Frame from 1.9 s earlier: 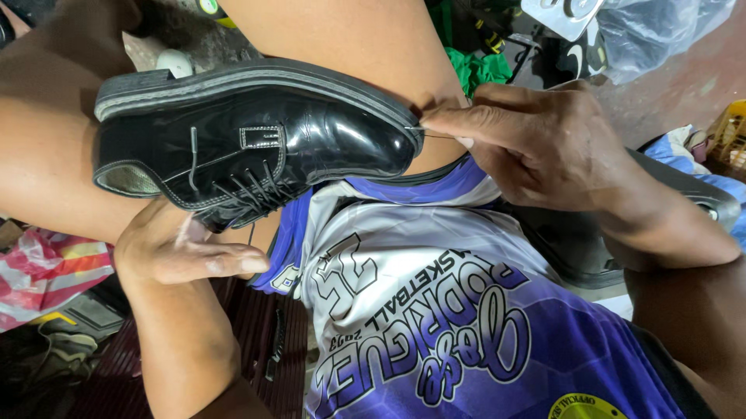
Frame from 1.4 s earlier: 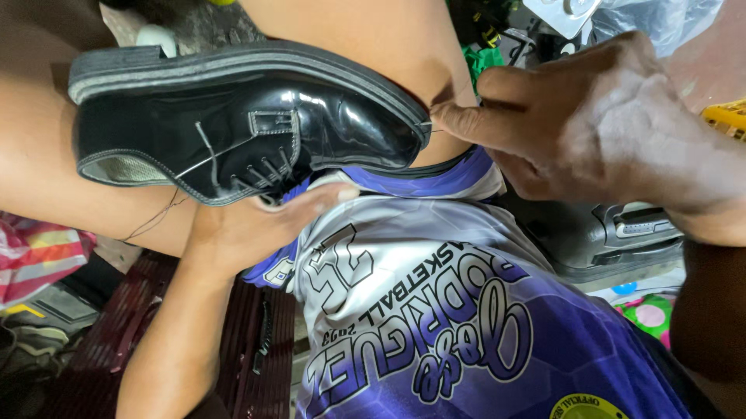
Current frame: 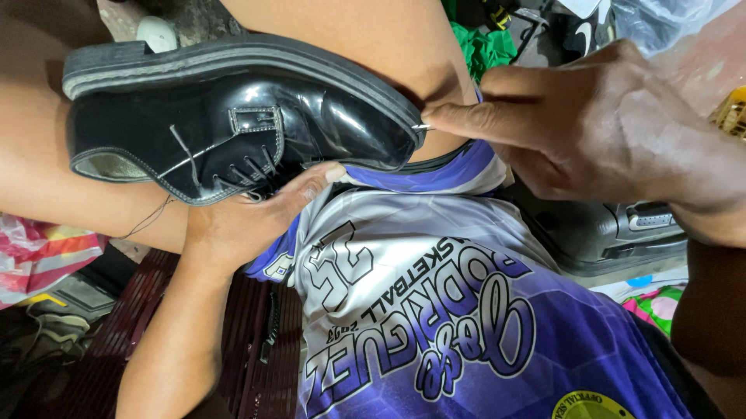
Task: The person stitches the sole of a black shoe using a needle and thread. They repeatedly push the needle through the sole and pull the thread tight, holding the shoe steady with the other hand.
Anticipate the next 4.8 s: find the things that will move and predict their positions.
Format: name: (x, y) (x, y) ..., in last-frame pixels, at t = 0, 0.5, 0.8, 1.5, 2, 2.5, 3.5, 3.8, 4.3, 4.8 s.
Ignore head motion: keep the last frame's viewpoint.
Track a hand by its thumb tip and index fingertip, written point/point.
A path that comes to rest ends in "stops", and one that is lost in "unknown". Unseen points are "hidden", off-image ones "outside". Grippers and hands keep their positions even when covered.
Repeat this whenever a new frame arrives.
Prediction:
black leather shoe: (241, 114) (235, 112) (231, 112) (225, 123) (212, 127) (215, 112) (218, 107) (237, 99) (241, 99) (183, 156)
wooden-handled stitching awl: (449, 123) (442, 121) (456, 109) (492, 78) stops
black stitching thread: (152, 215) (152, 215) (152, 215) (195, 181) (168, 224) (202, 201) (140, 260) (123, 263) (157, 203) (167, 241)
left hand: (321, 179)/(329, 159) (334, 173)/(336, 139) (357, 174)/(310, 108) (189, 208)/(177, 221) (193, 244)/(154, 228) (129, 258)/(137, 267) (102, 292)/(84, 272) (211, 190)/(210, 176) (153, 221)/(129, 216) (71, 333)/(63, 344)
right hand: (511, 138)/(440, 108) (484, 128)/(442, 107) (446, 130)/(439, 128) (385, 154)/(365, 128) (252, 201)/(223, 210) (289, 197)/(247, 203) (280, 239)/(248, 215) (293, 243)/(270, 215) (304, 241)/(274, 217) (225, 294)/(174, 267)

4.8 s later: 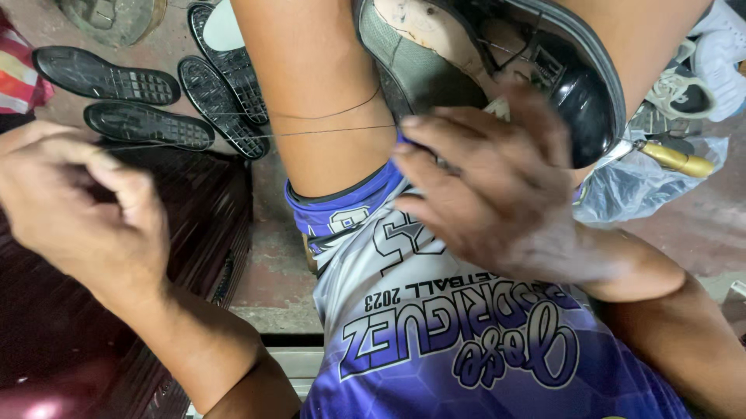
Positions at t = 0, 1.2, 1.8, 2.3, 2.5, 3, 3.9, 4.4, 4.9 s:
black leather shoe: (495, 64) (522, 41) (533, 38) (468, 81) (452, 78) (430, 97) (431, 87) (417, 92) (613, 85)
wooden-handled stitching awl: (667, 156) (667, 156) (667, 156) (648, 176) (616, 173) (605, 175) (622, 170) (655, 172) (675, 179)
black stitching thread: (291, 133) (353, 159) (670, 103) (345, 154) (336, 156) (326, 162) (330, 162) (589, 161) (604, 161)
left hand: (118, 161)/(101, 167) (273, 181)/(273, 180) (466, 112)/(461, 102) (439, 132)/(451, 118) (436, 121)/(444, 117) (408, 138)/(414, 132) (428, 129)/(431, 125) (394, 135)/(406, 115) (578, 181)/(601, 153)
right hand: (389, 206)/(393, 148) (443, 158)/(464, 113) (512, 169)/(540, 125) (630, 180)/(648, 168) (600, 182)/(623, 169) (587, 188)/(620, 172) (606, 177)/(638, 163) (605, 180)/(678, 188) (618, 204)/(685, 195)

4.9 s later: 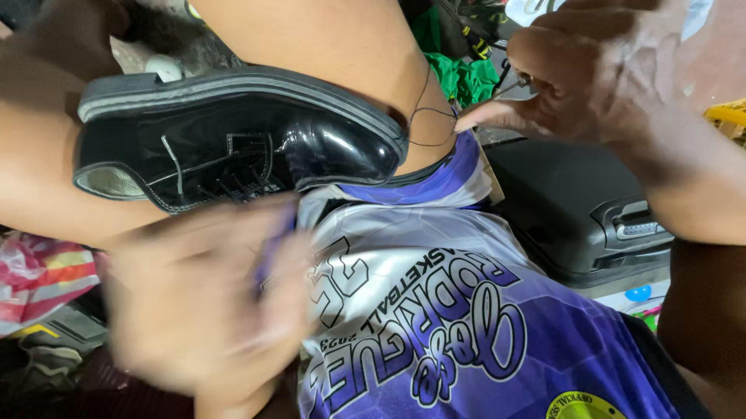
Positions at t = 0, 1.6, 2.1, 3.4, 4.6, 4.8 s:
black leather shoe: (242, 137) (193, 144) (221, 140) (216, 143) (251, 145) (250, 146)
wooden-handled stitching awl: (519, 81) hidden (509, 110) (422, 125) (484, 145) (438, 137)
black stitching thread: (429, 112) hidden (430, 127) (149, 206) (109, 219) (105, 220)
left hand: (299, 228)/(270, 211) (430, 195)/(344, 85) (116, 252)/(132, 232) outside (256, 180)/(213, 142) (253, 178)/(219, 141)
right hand: (477, 143)/(551, 86) (572, 5)/outside (540, 96)/(520, 53) (381, 158)/(399, 86) (451, 202)/(416, 76) (406, 194)/(401, 110)

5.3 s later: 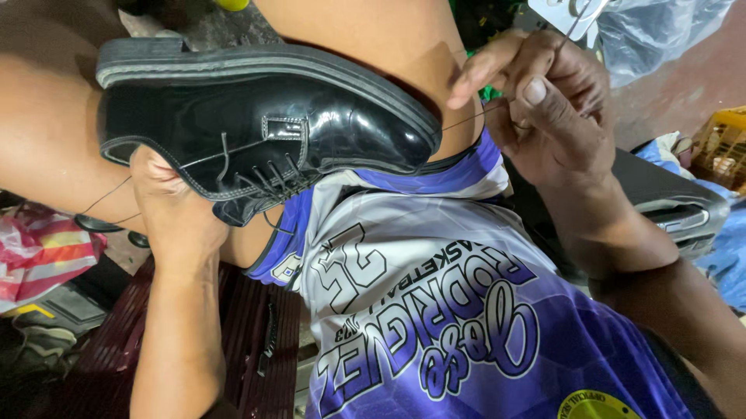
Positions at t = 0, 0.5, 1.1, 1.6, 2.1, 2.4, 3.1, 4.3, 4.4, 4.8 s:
black leather shoe: (268, 126) (256, 114) (231, 101) (276, 115) (275, 120) (269, 121) (254, 124) (238, 121) (244, 119) (261, 118)
wooden-handled stitching awl: (577, 26) hidden hidden (573, 33) (458, 132) (449, 128) (429, 125) hidden hidden (448, 94)
black stitching thread: (466, 119) (111, 188) (92, 191) (133, 199) (133, 199) (133, 199) (133, 199) (133, 199) (133, 199) (186, 212)
left hand: (241, 141)/(234, 129) (280, 167)/(258, 121) (227, 171)/(225, 166) (336, 229)/(319, 140) (344, 195)/(330, 157) (348, 190)/(329, 148) (368, 168)/(305, 130) (370, 165)/(313, 125) (356, 193)/(330, 156) (74, 247)/(78, 256)
right hand: (535, 82)/(529, 111) (412, 140)/(447, 157) (345, 62)/(397, 94) outside (478, 138)/(447, 124) (485, 144)/(448, 122) (465, 138)/(436, 122) (423, 127)/(430, 117) (416, 124)/(430, 114) (432, 103)/(455, 104)

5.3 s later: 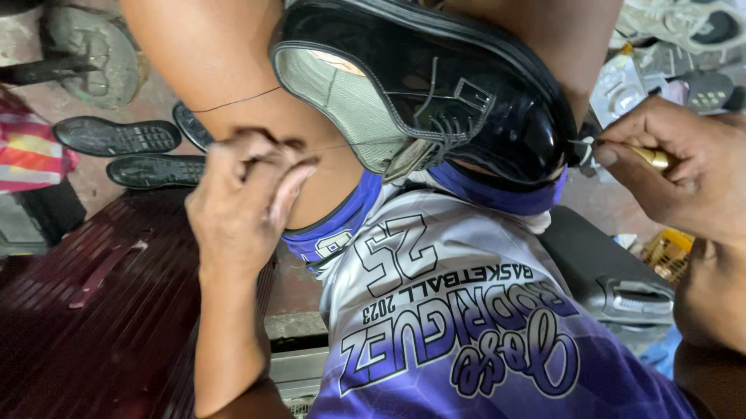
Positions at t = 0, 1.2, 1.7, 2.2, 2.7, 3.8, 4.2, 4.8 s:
black leather shoe: (425, 95) (396, 98) (382, 105) (383, 108) (380, 116) (377, 105) (392, 102) (469, 95)
wooden-handled stitching awl: (639, 154) (594, 155) (558, 161) (557, 163) (553, 170) (569, 157) (654, 162) (675, 168)
black stitching thread: (315, 147) (224, 107) (220, 111) (228, 117) (227, 123) (226, 117) (257, 106) (573, 155)
left hand: (309, 171)/(287, 160) (415, 107)/(428, 81) (419, 108)/(430, 84) (421, 115)/(430, 91) (426, 116)/(433, 93) (416, 95)/(422, 77) (372, 144)/(376, 130) (444, 237)/(405, 149)
right hand: (602, 151)/(606, 147) (581, 164)/(594, 139) (554, 171)/(573, 163) (559, 166)/(579, 161) (569, 172)/(569, 170) (564, 172)/(596, 157) (605, 166)/(652, 156) (619, 167)/(677, 168)

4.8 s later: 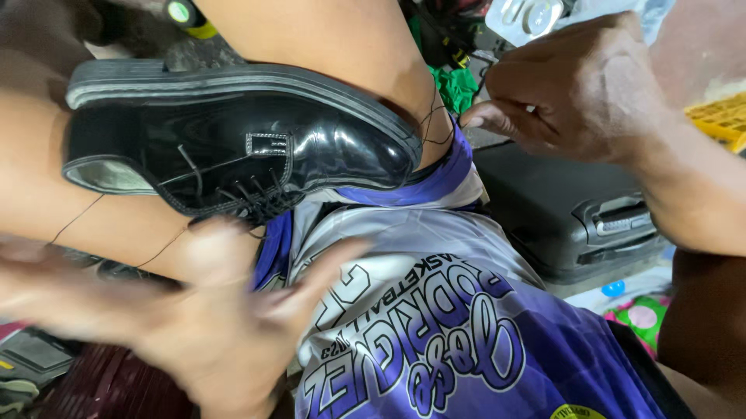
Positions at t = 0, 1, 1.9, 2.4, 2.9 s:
black leather shoe: (242, 140) (237, 138) (237, 119) (199, 146) (215, 126)
wooden-handled stitching awl: (525, 107) (503, 104) (500, 142) (495, 135) (490, 127)
black stitching thread: (437, 126) (438, 111) (434, 145) (431, 168) (441, 130)
left hand: (309, 270)/(155, 240) (443, 122)/(424, 83) (426, 179)/(422, 74) (442, 179)/(408, 3) (297, 222)/(266, 174)
right hand: (472, 127)/(530, 105) (456, 125)/(516, 104) (456, 176)/(450, 164) unknown

